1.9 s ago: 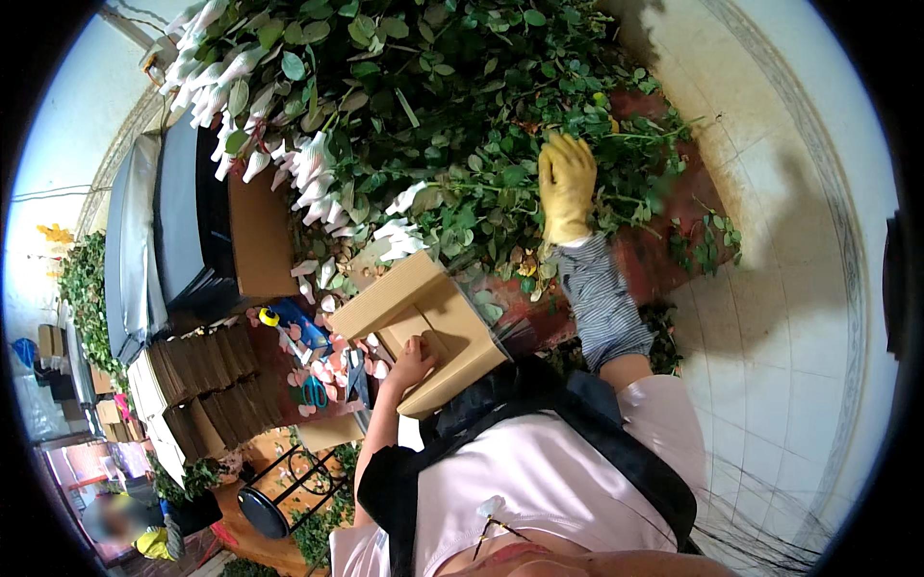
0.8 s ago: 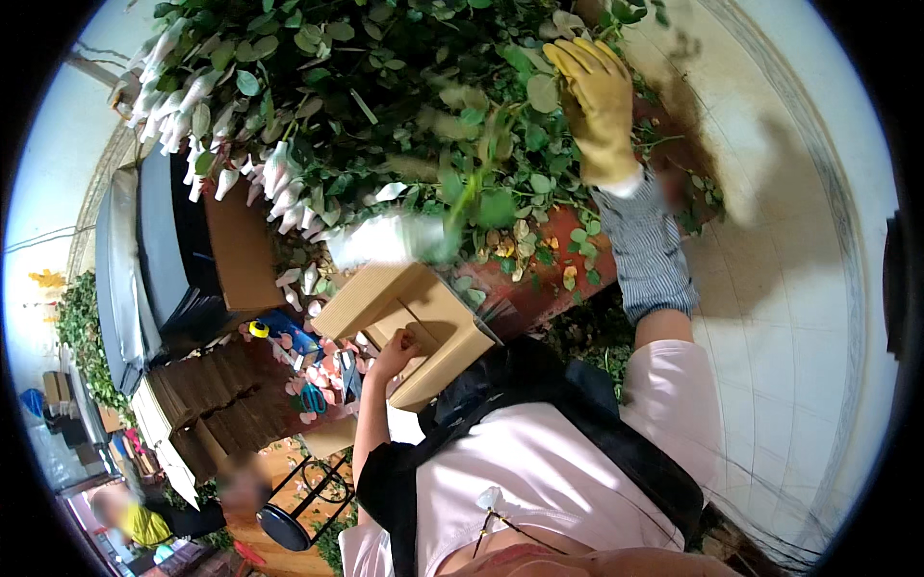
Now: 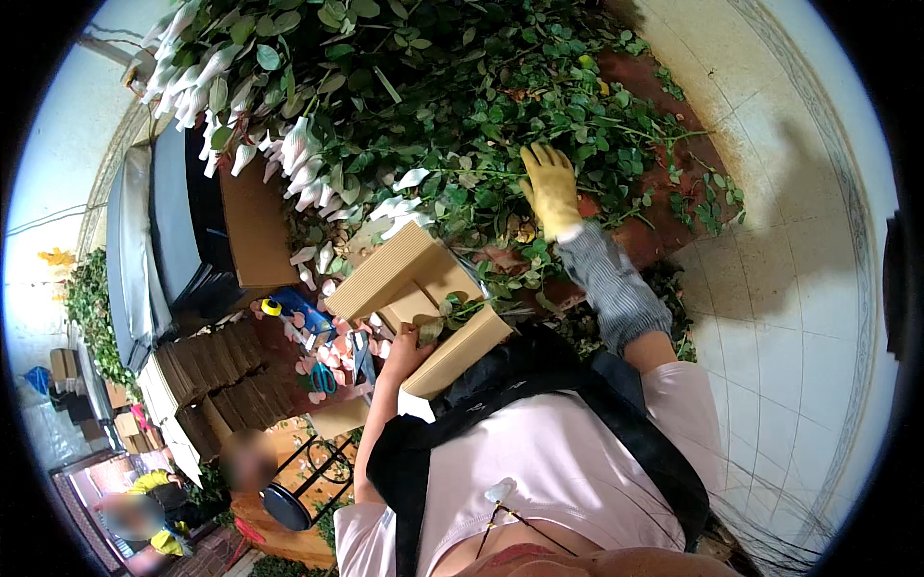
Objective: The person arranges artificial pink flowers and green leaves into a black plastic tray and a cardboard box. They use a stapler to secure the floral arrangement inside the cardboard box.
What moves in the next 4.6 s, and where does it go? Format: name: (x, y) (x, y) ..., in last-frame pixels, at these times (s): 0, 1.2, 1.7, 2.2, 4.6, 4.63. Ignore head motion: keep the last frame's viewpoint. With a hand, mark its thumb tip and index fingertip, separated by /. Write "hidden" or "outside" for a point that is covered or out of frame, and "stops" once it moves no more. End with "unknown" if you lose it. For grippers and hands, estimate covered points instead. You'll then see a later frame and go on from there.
pink rose with leafy stem: (498, 288) (498, 281) (515, 270) (522, 268) (488, 286) (491, 283)
pink rose with leafy stem: hidden (498, 158) (557, 74) (572, 100) (549, 174) (549, 174)
right hand: (527, 177)/(526, 156) (508, 159)/(500, 146) (590, 105)/(582, 85) (595, 108)/(592, 85) (426, 6)/outside (416, 21)/outside

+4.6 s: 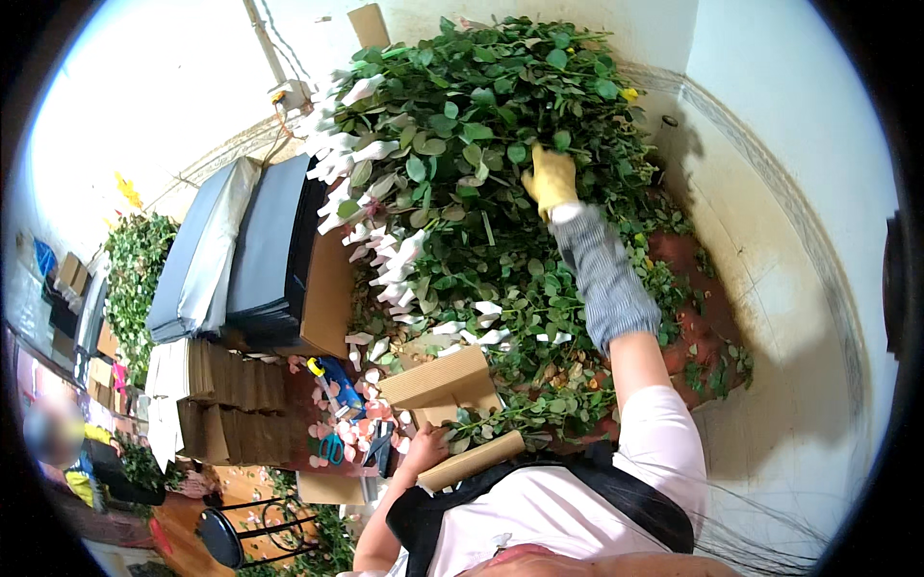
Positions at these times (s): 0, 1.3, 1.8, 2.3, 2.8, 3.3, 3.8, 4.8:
pink rose with leafy stem: hidden (458, 100) (439, 138) (459, 378) (510, 414) stops
pink rose with leafy stem: hidden hidden hidden hidden hidden hidden (469, 260) (477, 292)
left hand: (445, 447)/(448, 429) (443, 456)/(447, 432) (441, 444)/(446, 426) (446, 444)/(444, 426) (442, 442)/(445, 426) (442, 441)/(440, 414) stops
right hand: (529, 177)/(536, 152) (484, 108)/(483, 90) (482, 143)/(482, 135) (509, 362)/(497, 358) (533, 408)/(533, 401) (522, 233)/(517, 217) (515, 232)/(509, 226) (533, 309)/(533, 309)

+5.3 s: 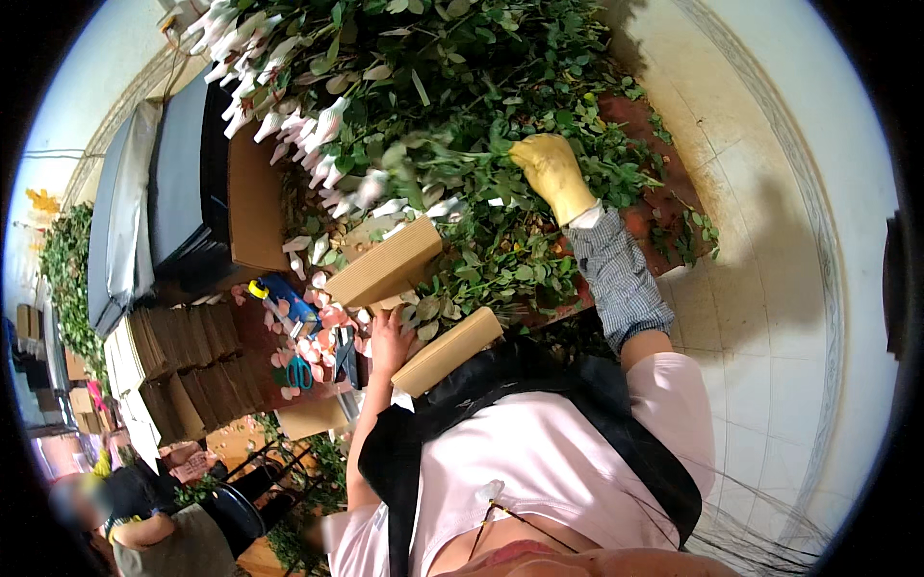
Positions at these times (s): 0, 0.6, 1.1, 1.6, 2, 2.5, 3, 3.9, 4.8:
corrugated cardboard wrapper box: (407, 299) (406, 304) (403, 304) (401, 307) (409, 304) (426, 304) (428, 303) (423, 314) (422, 308)
pink rose with leafy stem: (484, 281) hidden hidden hidden hidden hidden hidden (461, 304) (439, 305)
pink rose with leafy stem: (448, 159) (460, 274) (465, 289) (470, 281) stops
pink rose with leafy stem: hidden hidden hidden hidden (354, 163) (450, 252) (475, 266) (434, 271) (434, 271)
white foam bud net: hidden hidden hidden hidden hidden hidden hidden (430, 339) (409, 342)
white foam bud net: (370, 189) (376, 344) hidden hidden hidden hidden hidden (391, 315) (391, 315)
white foam bud net: hidden hidden hidden hidden (244, 207) (358, 317) (399, 292) (385, 299) (385, 299)
left hand: (410, 333)/(400, 305) (413, 341)/(402, 321) (402, 339)/(392, 311) (406, 342)/(397, 312) (409, 340)/(401, 307) (421, 337)/(406, 308) (423, 328)/(408, 305) (422, 347)/(415, 362) (417, 339)/(409, 343)
right hand: (519, 156)/(516, 160) (529, 239)/(515, 232) (511, 271)/(505, 255) (456, 142)/(445, 122) (419, 136)/(411, 136) (518, 189)/(516, 175) (523, 257)/(510, 251) (437, 342)/(442, 326) (440, 321)/(415, 319)

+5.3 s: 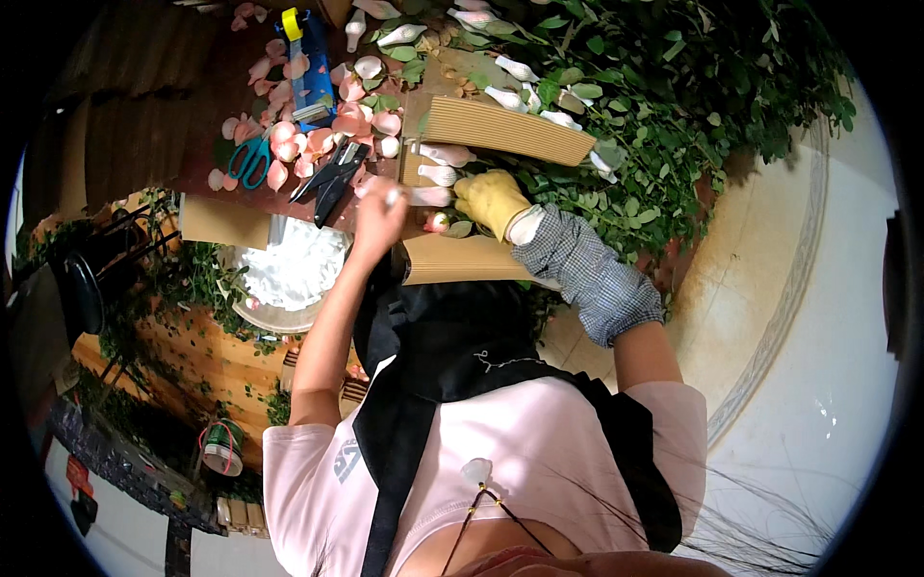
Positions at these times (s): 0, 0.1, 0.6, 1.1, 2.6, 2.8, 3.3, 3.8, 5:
pink rose with leafy stem: (484, 228) (484, 228) (484, 228) (484, 228) (484, 228) (484, 228) (477, 227) (464, 225) (467, 226)
pink rose with leafy stem: (484, 199) (486, 205) (482, 205) (482, 205) (482, 205) (482, 205) (482, 205) (482, 205) (466, 210)
white foam bud net: (424, 196) (351, 186) hidden hidden hidden hidden hidden hidden hidden
white foam bud net: (437, 175) (437, 175) (414, 170) hidden hidden hidden hidden hidden hidden
left hand: (395, 190)/(395, 193) (360, 176)/(362, 179) (390, 170)/(389, 169) (432, 160)/(421, 154) (242, 283)/(220, 279) (249, 246)/(249, 239) (409, 194)/(409, 196) (403, 207)/(404, 204) (478, 229)/(459, 216)
right hand: (458, 204)/(466, 196) (461, 209)/(468, 199) (469, 183)/(475, 178) (482, 176)/(490, 171) (474, 158)/(478, 148) (484, 163)/(489, 154) (462, 219)/(452, 208) (430, 225)/(445, 218) (444, 209)/(444, 196)

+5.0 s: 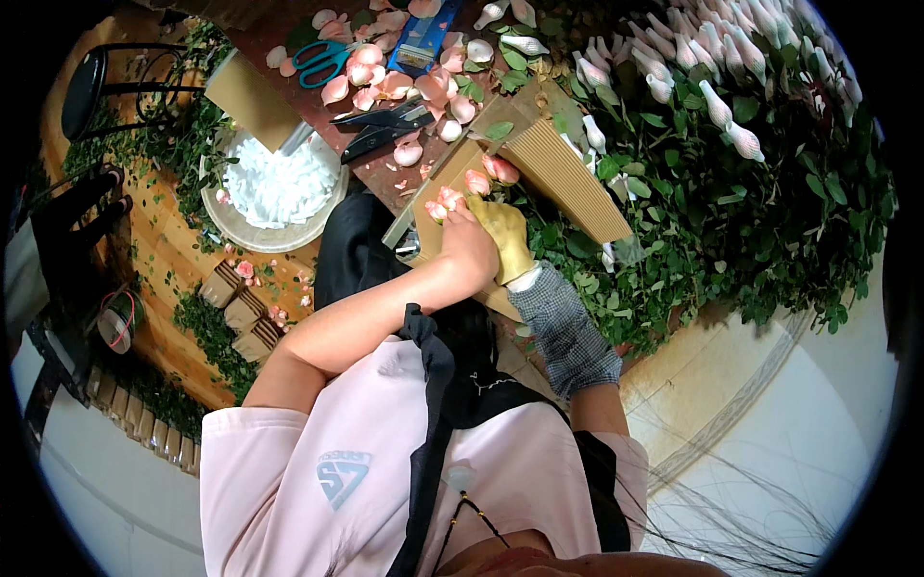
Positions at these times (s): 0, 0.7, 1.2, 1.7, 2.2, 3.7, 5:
pink rose with leafy stem: (537, 202) (537, 202) (525, 201) (518, 199) stops
left hand: (479, 248)/(466, 227) (482, 243)/(470, 214) (484, 250)/(467, 214) (480, 244)/(465, 215) (478, 224)/(477, 184) (481, 233)/(473, 213) (480, 254)/(466, 237)
right hand: (459, 213)/(466, 203) (489, 204)/(493, 197) (500, 193)/(509, 192) (491, 197)/(495, 183) (502, 187)/(505, 176) (493, 188)/(500, 188) (479, 207)/(497, 164)

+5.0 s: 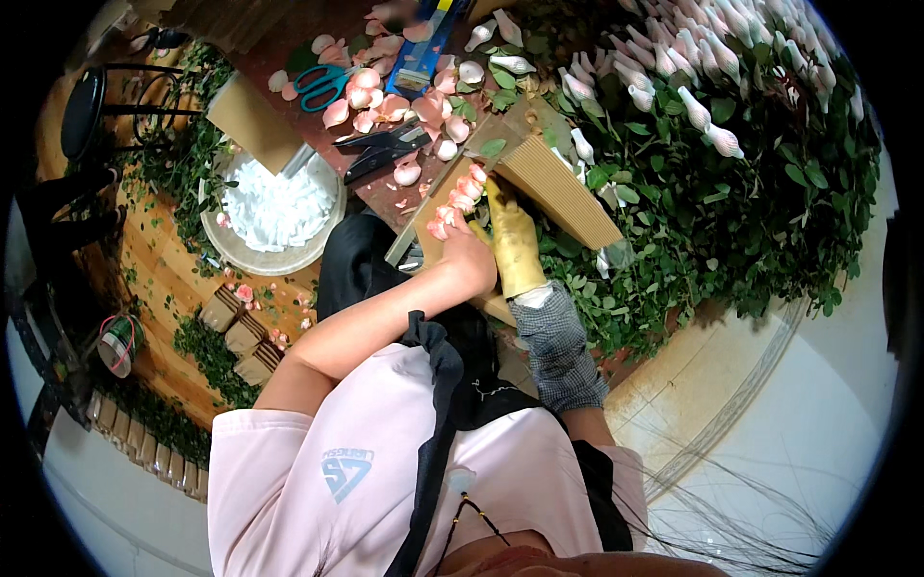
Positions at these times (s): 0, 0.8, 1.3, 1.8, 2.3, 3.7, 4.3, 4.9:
corrugated cardboard wrapper box: (494, 234) (494, 234) (500, 233) (503, 237) (502, 236) (473, 227) (482, 213) (442, 262)
left hand: (479, 266)/(464, 251) (473, 246)/(464, 242) (460, 191)/(462, 186) (458, 195)/(457, 189) (454, 191)/(456, 181) (460, 223)/(454, 214) (452, 214)/(449, 209) (426, 204)/(415, 203)
right hand: (476, 221)/(491, 179) (478, 218)/(486, 204) (480, 228)/(491, 207) (476, 226)/(489, 203) (475, 220)/(488, 204) outside (843, 338)/(868, 325) (469, 255)/(477, 213)

